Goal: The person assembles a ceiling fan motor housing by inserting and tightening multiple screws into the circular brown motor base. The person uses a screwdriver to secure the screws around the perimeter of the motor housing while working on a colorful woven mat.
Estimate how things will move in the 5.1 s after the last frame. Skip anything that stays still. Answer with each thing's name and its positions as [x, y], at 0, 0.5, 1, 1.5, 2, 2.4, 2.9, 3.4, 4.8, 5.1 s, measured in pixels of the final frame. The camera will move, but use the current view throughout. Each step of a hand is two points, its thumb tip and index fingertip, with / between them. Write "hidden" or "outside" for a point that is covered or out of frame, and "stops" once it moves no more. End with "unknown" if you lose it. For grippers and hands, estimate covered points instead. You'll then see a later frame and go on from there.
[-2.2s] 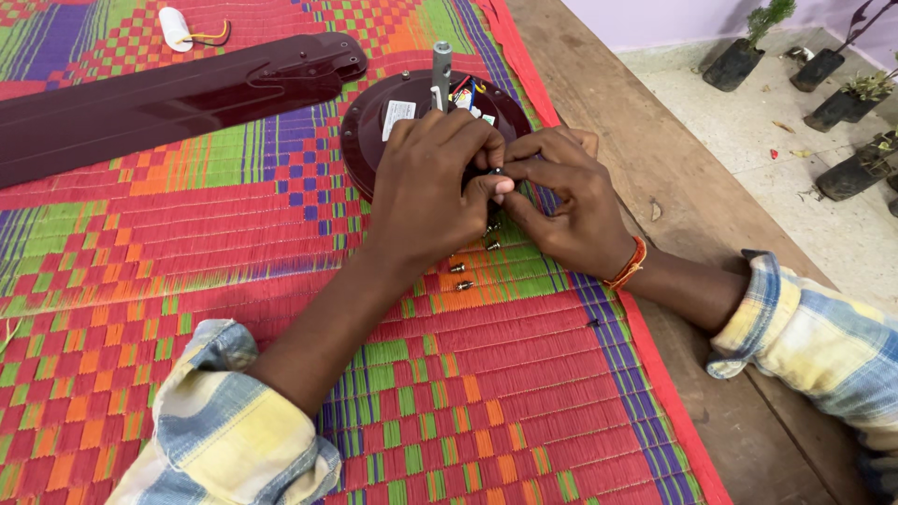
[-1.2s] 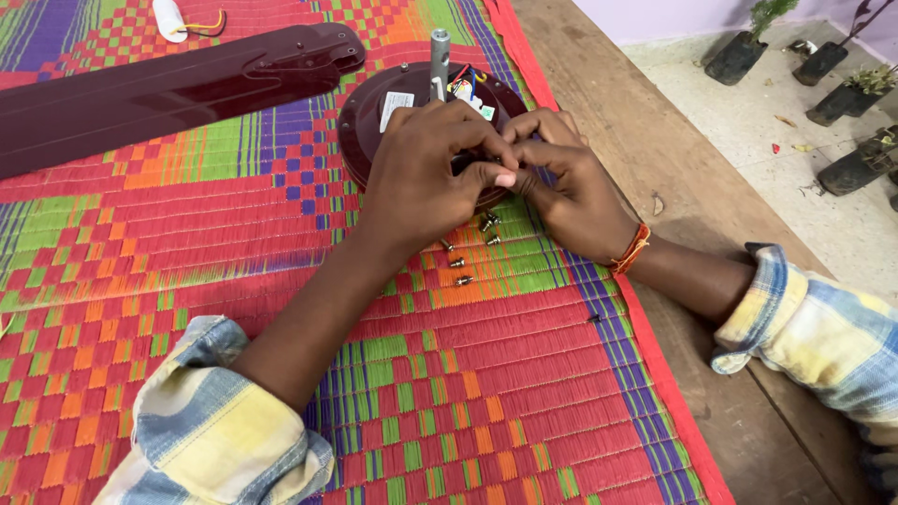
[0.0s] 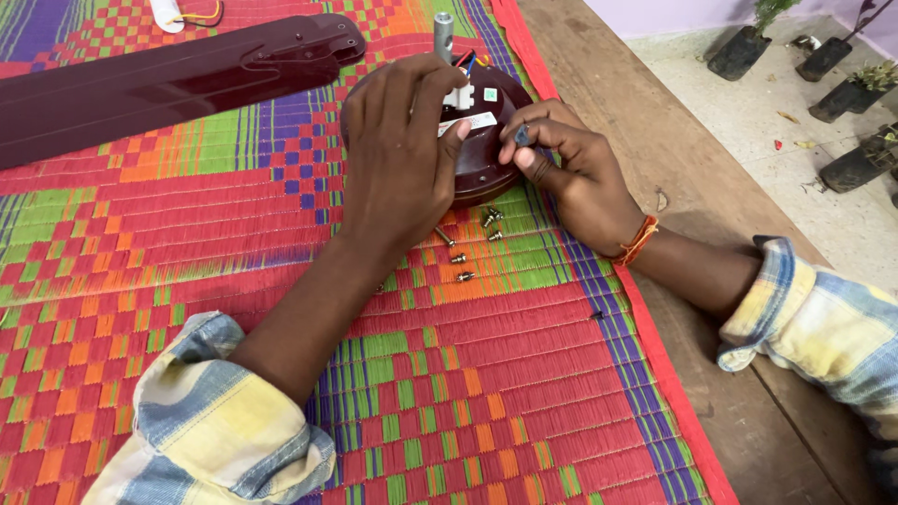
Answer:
round brown fan motor housing: [439, 129] [441, 131] [439, 130] [440, 130] [440, 131] [440, 130] [438, 129] [462, 128] [454, 137] [451, 138]
small blue-handled screwdriver: [521, 139] [546, 118] [515, 145] [504, 152] [519, 129] [516, 126] [507, 135] [492, 62] [474, 62] [469, 61]
left hand: [463, 122]/[459, 79] [467, 140]/[467, 84] [470, 139]/[469, 85] [457, 136]/[464, 87] [429, 119]/[421, 80] [437, 124]/[394, 47] [440, 122]/[403, 35] [448, 104]/[440, 47] [456, 70]/[447, 47] [453, 76]/[443, 54]
right hand: [512, 155]/[509, 167] [542, 134]/[540, 128] [507, 166]/[501, 136] [496, 178]/[488, 147] [527, 138]/[527, 126] [528, 132]/[506, 120] [514, 142]/[504, 126] [505, 78]/[501, 64] [483, 65]/[475, 48] [487, 78]/[471, 49]

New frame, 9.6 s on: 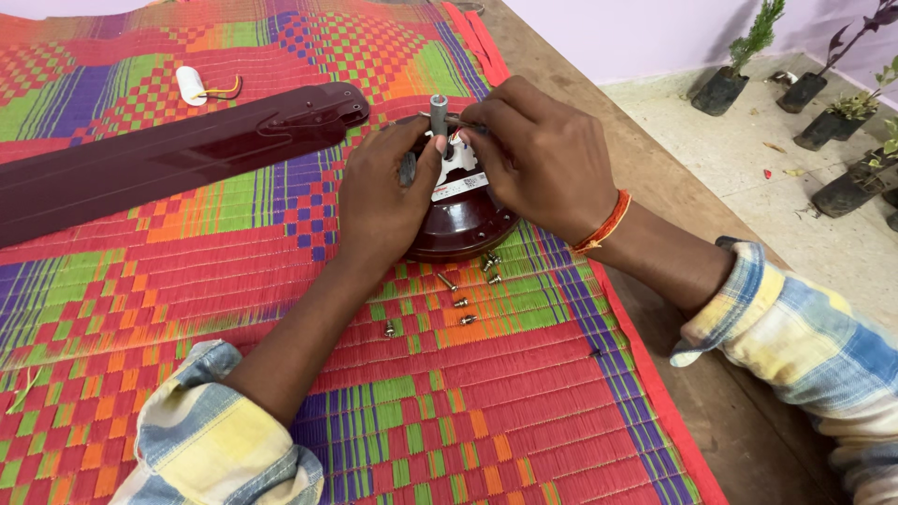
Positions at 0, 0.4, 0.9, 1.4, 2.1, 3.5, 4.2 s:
small blue-handled screwdriver: [463, 123] [462, 119] [470, 115] [518, 100] [531, 143] [501, 211] [522, 172]
left hand: [444, 141]/[433, 124] [445, 143]/[432, 122] [445, 146]/[431, 121] [445, 144]/[431, 120] [369, 132]/[377, 123] [349, 136]/[369, 129] [363, 152]/[373, 133]
right hand: [469, 135]/[474, 124] [471, 128]/[476, 115] [481, 117]/[479, 107] [530, 58]/[525, 104] [549, 125]/[548, 160] [514, 201]/[529, 208] [539, 157]/[539, 185]

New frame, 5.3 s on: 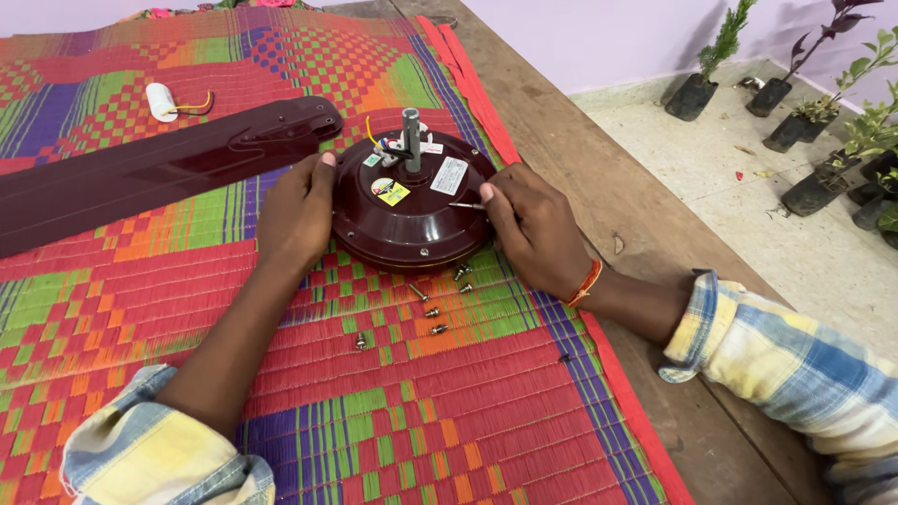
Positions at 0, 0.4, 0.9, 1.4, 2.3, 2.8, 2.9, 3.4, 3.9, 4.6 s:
small blue-handled screwdriver: [476, 206] [477, 189] [472, 199] [463, 211] [441, 232] [434, 227] [439, 220] [434, 228] stops
left hand: [327, 155]/[332, 159] [321, 158]/[325, 162] [357, 158]/[360, 148] [417, 207]/[429, 202] [431, 229]/[430, 220] [441, 250]/[427, 227] [444, 245]/[433, 231] [445, 254]/[444, 232] [449, 261]/[441, 233] [447, 263]/[447, 237]
right hand: [488, 190]/[490, 202] [487, 173]/[486, 183] [465, 203]/[472, 200] [454, 228]/[450, 223] [457, 230]/[452, 220] [439, 237]/[440, 228] [426, 237]/[431, 225] [425, 217]/[460, 213] [451, 216]/[446, 213] [431, 218]/[453, 222]

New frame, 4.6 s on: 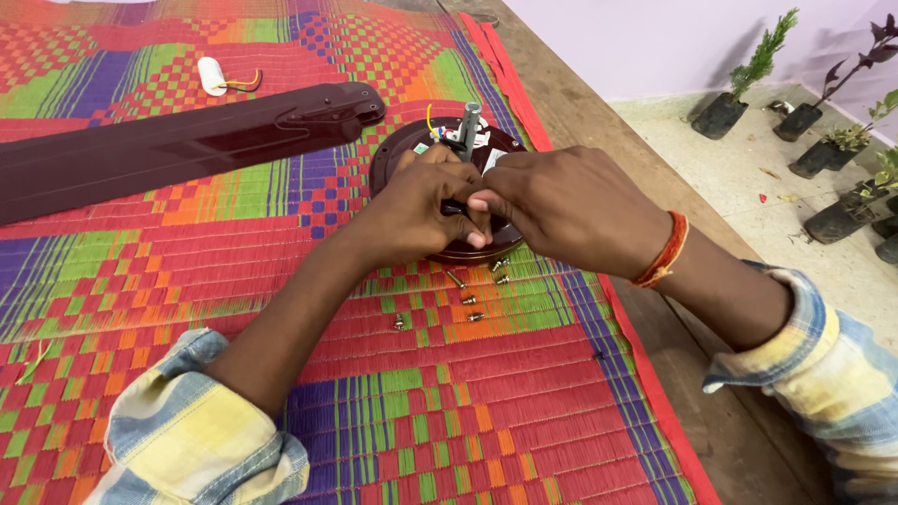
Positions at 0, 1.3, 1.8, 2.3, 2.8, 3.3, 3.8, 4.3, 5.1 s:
left hand: [486, 252]/[489, 226] [486, 252]/[483, 224] [487, 252]/[486, 220] [484, 253]/[481, 227] [482, 259]/[483, 231] [482, 258]/[483, 233] [486, 254]/[494, 221] [483, 256]/[478, 226] [485, 232]/[491, 218]
right hand: [481, 204]/[500, 211] [481, 203]/[509, 214] [480, 207]/[504, 199] [512, 216]/[496, 201] [524, 221]/[491, 213] [529, 224]/[496, 210] [483, 213]/[504, 205] [478, 203]/[525, 213] [478, 215]/[523, 209]

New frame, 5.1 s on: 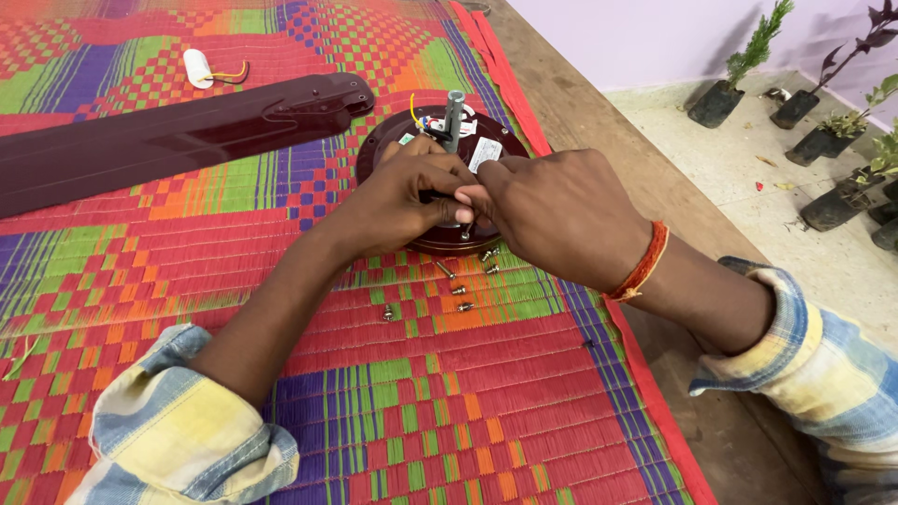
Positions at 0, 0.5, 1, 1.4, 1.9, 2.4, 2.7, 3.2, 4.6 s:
left hand: [475, 221]/[480, 207] [477, 213]/[472, 218] [462, 202]/[469, 207] [456, 203]/[476, 204] [471, 211]/[458, 206] [460, 215]/[455, 208] [474, 211]/[456, 214] [468, 209]/[450, 210] [483, 209]/[450, 220]
right hand: [466, 204]/[512, 197] [461, 198]/[505, 196] [462, 206]/[502, 190] [468, 215]/[499, 189] [466, 216]/[484, 192] [474, 215]/[482, 189] [483, 214]/[479, 187] [475, 214]/[481, 187] [468, 220]/[479, 200]

